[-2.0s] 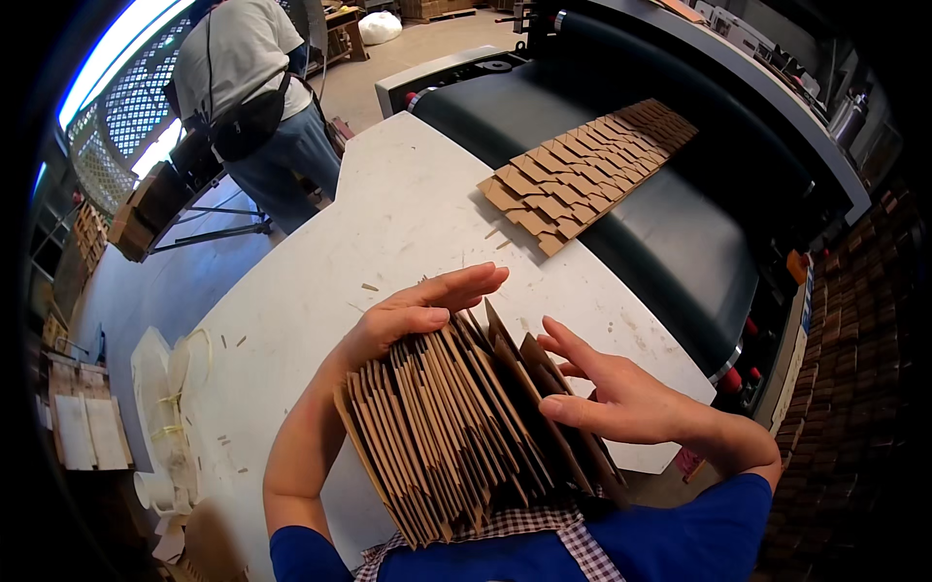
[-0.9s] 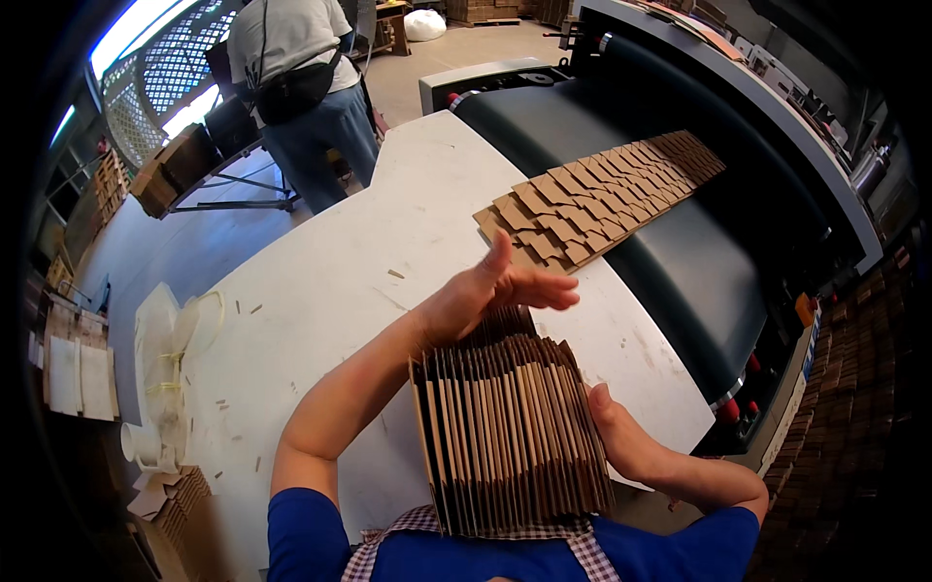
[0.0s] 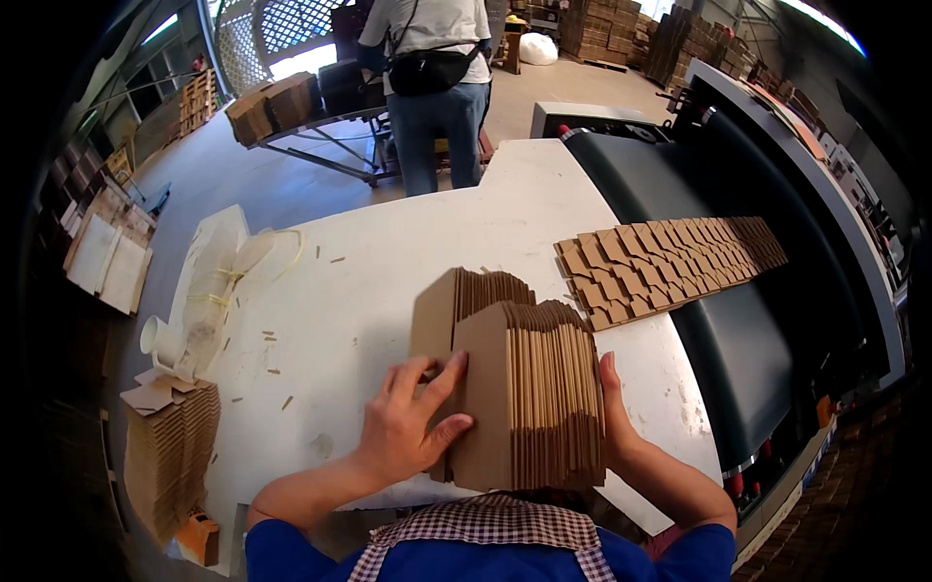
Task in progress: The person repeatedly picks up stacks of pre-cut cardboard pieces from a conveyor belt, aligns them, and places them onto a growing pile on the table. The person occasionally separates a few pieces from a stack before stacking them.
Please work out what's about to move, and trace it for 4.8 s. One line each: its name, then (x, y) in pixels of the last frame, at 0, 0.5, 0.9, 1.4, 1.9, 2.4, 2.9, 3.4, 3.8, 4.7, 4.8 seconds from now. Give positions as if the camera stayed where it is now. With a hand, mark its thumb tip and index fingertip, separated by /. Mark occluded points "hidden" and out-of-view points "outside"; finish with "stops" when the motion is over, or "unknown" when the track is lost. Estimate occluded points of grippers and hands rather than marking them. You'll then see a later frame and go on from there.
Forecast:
stack of brown die-cut cardboard blanks: (517, 386) (462, 371) (446, 354) (446, 365) (446, 369) (374, 357) (257, 255) (229, 258) (234, 256) stops
left hand: (473, 418)/(460, 358) (511, 389)/(493, 348) (527, 418)/(514, 372) (507, 403)/(493, 344) (423, 396)/(412, 334) (315, 383)/(323, 355) (219, 270)/(226, 259) (270, 282)/(262, 268) (268, 283)/(259, 272) (561, 269)/(542, 281) (555, 260)/(538, 275)
right hand: (609, 348)/(539, 360) (563, 318)/(564, 278) (444, 374)/(431, 345) (535, 305)/(526, 298) (549, 345)/(524, 370) (411, 382)/(415, 340) (264, 244)/(281, 230) (265, 280)/(274, 249) (340, 326)/(344, 307) (642, 432)/(636, 445) (640, 433)/(635, 444)

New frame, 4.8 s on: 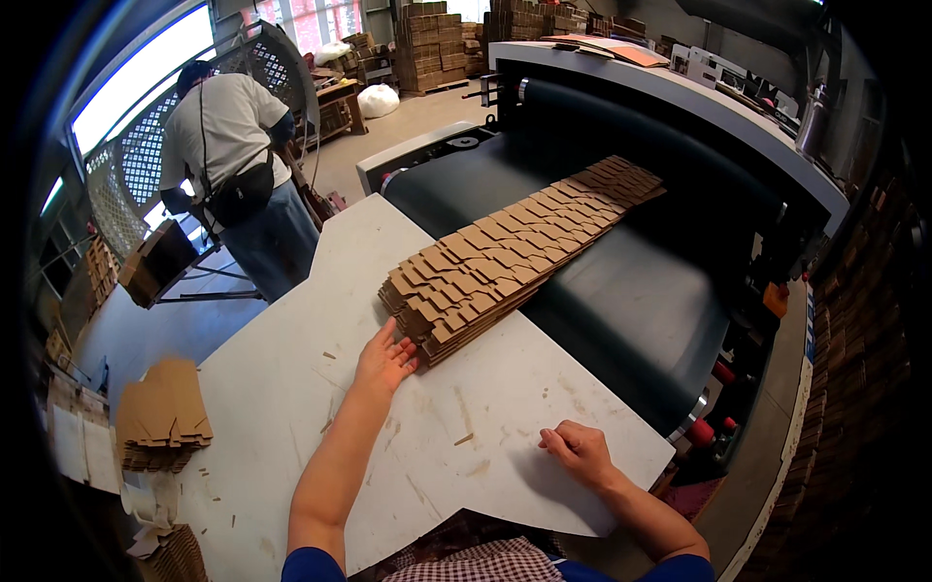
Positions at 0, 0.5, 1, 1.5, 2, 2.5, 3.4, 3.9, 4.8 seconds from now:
stack of brown die-cut cardboard blanks: (505, 262) (513, 257) (510, 258) (509, 257) (509, 257) (509, 253) (460, 307) (396, 356) (402, 460)
left hand: (390, 316)/(394, 332) (417, 301)/(420, 299) (421, 306)/(421, 299) (424, 305)/(424, 297) (424, 304)/(424, 296) (426, 308)/(425, 296) (374, 353)/(385, 344) (314, 378)/(335, 376) (274, 476)/(318, 393)
right hand: (544, 436)/(548, 447) (551, 430)/(557, 440) (553, 432)/(560, 442) (555, 430)/(561, 441) (556, 430)/(562, 441) (577, 369)/(577, 378) (503, 262)/(542, 247) (440, 274)/(474, 287) (454, 419)/(437, 367)

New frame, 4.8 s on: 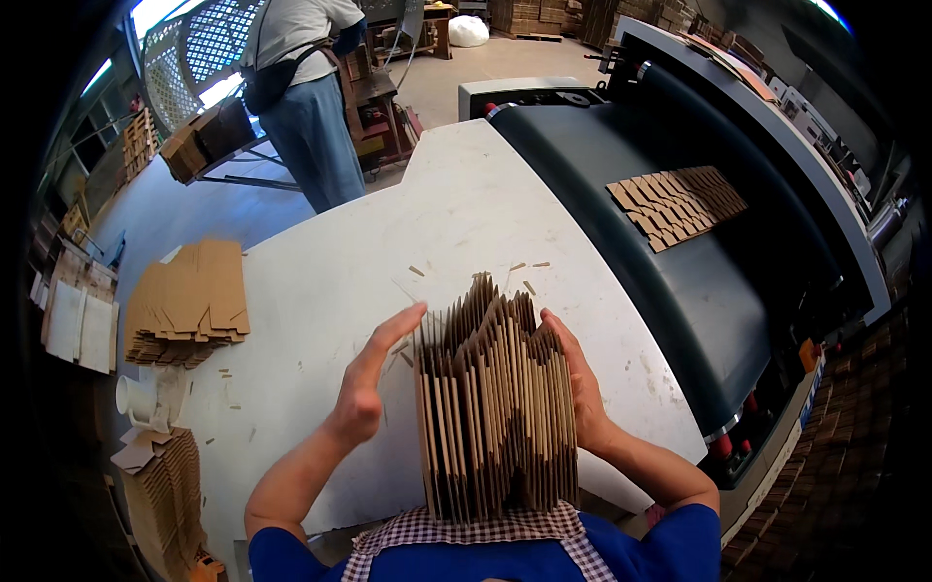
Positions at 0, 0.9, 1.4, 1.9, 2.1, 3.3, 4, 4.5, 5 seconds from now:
stack of brown die-cut cardboard blanks: (495, 407) (484, 426) (477, 414) (455, 387) (452, 376) (440, 383) (311, 302) (214, 292) (230, 284)
left hand: (366, 415)/(420, 317) (356, 292)/(442, 280) (422, 438)/(415, 393) (507, 410)/(494, 370) (511, 411)/(508, 361) (454, 410)/(441, 349) (274, 334)/(280, 315) (182, 328)/(164, 314) (319, 357)/(313, 338)
right hand: (568, 377)/(550, 318) (557, 420)/(543, 373) (554, 390)/(516, 388) (581, 335)/(567, 319) (461, 379)/(446, 341) (566, 365)/(543, 376) (357, 302)/(352, 292) (267, 279)/(275, 260) (290, 298)/(299, 282)

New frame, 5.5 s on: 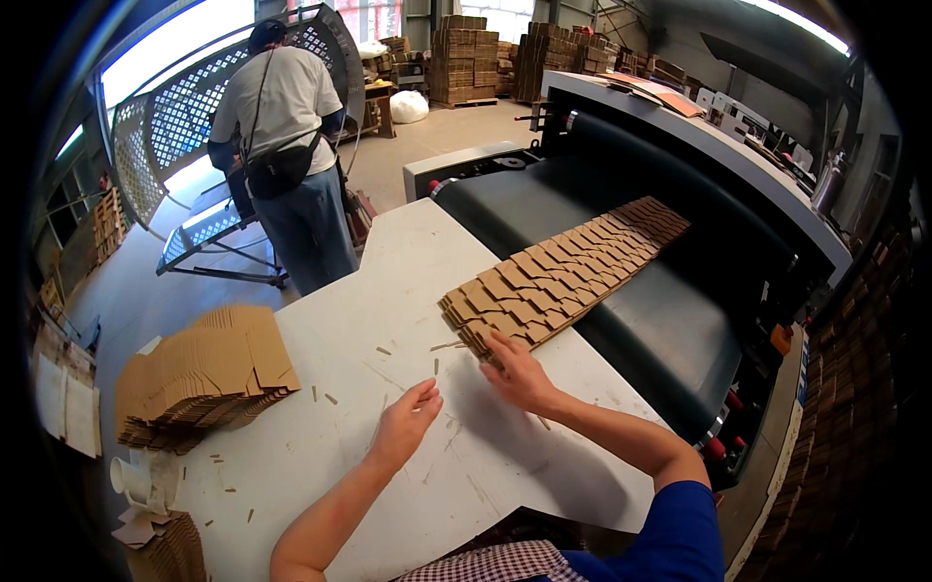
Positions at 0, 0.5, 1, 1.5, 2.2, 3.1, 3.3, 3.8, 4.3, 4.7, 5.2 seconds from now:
stack of brown die-cut cardboard blanks: (561, 279) (561, 279) (573, 268) (601, 243) (586, 264) (586, 264) (586, 264) (586, 264) (603, 255) (616, 247) (626, 239)
left hand: (438, 399)/(433, 384) (465, 319)/(464, 333) (462, 361)/(472, 365) (442, 472)/(461, 472) (482, 507)/(486, 509) (476, 502)/(482, 506) (474, 501)/(481, 505) (445, 354)/(446, 356) (463, 289)/(461, 303) (493, 295)/(491, 290) (519, 286)/(517, 282)
right hand: (486, 365)/(487, 340) (562, 340)/(545, 347) (536, 315)/(530, 319) (591, 276)/(581, 281) (590, 409)/(585, 439) (582, 418)/(577, 440) (582, 418)/(578, 439) (587, 414)/(583, 434) (596, 411)/(588, 430) (597, 410)/(590, 429) (628, 347)/(622, 355)

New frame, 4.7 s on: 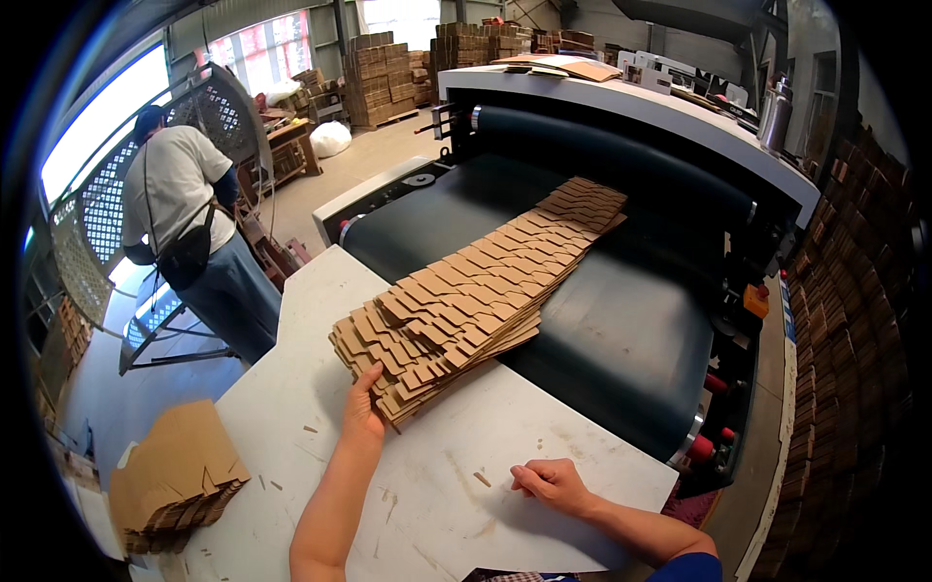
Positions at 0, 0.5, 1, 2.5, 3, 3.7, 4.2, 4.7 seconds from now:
stack of brown die-cut cardboard blanks: (469, 306) (486, 288) (480, 286) (360, 557) (375, 558) (414, 573) (389, 562) (341, 532)
left hand: (379, 365)/(384, 353) (403, 350)/(410, 338) (431, 338)/(435, 327) outside/(372, 576) (272, 459)/(374, 414) (308, 459)/(374, 442) (385, 581)/(357, 539) (400, 537)/(361, 494)
right hand: (515, 472)/(515, 489) (536, 400)/(534, 407) (530, 238)/(554, 234) (419, 478)/(403, 418) (466, 515)/(447, 458) (507, 530)/(489, 493) (472, 500)/(459, 503) (447, 459)/(433, 451)

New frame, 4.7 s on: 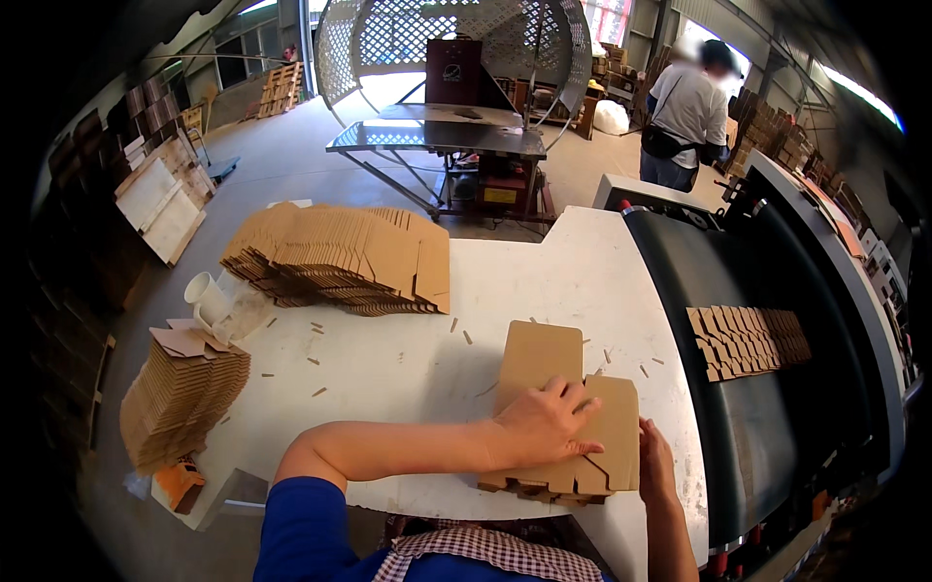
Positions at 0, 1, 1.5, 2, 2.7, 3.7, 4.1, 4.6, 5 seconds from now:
stack of brown die-cut cardboard blanks: (564, 415) (578, 413) (581, 418) (501, 401) (267, 375) (241, 377) (249, 381) (254, 367) (254, 367)
left hand: (599, 448)/(594, 400) (603, 462)/(614, 409) (600, 450)/(616, 392) (440, 409)/(448, 376) (197, 367)/(213, 357) (135, 385)/(146, 355) (213, 501)/(201, 423) (480, 544)/(469, 509) (549, 517)/(551, 509)
right hand: (646, 423)/(630, 411) (617, 386)/(605, 375) (654, 433)/(629, 446) (562, 409)/(533, 409) (272, 371)/(300, 357) (294, 430)/(305, 386) (306, 444)/(313, 402) (469, 456)/(465, 426) (642, 489)/(630, 501)

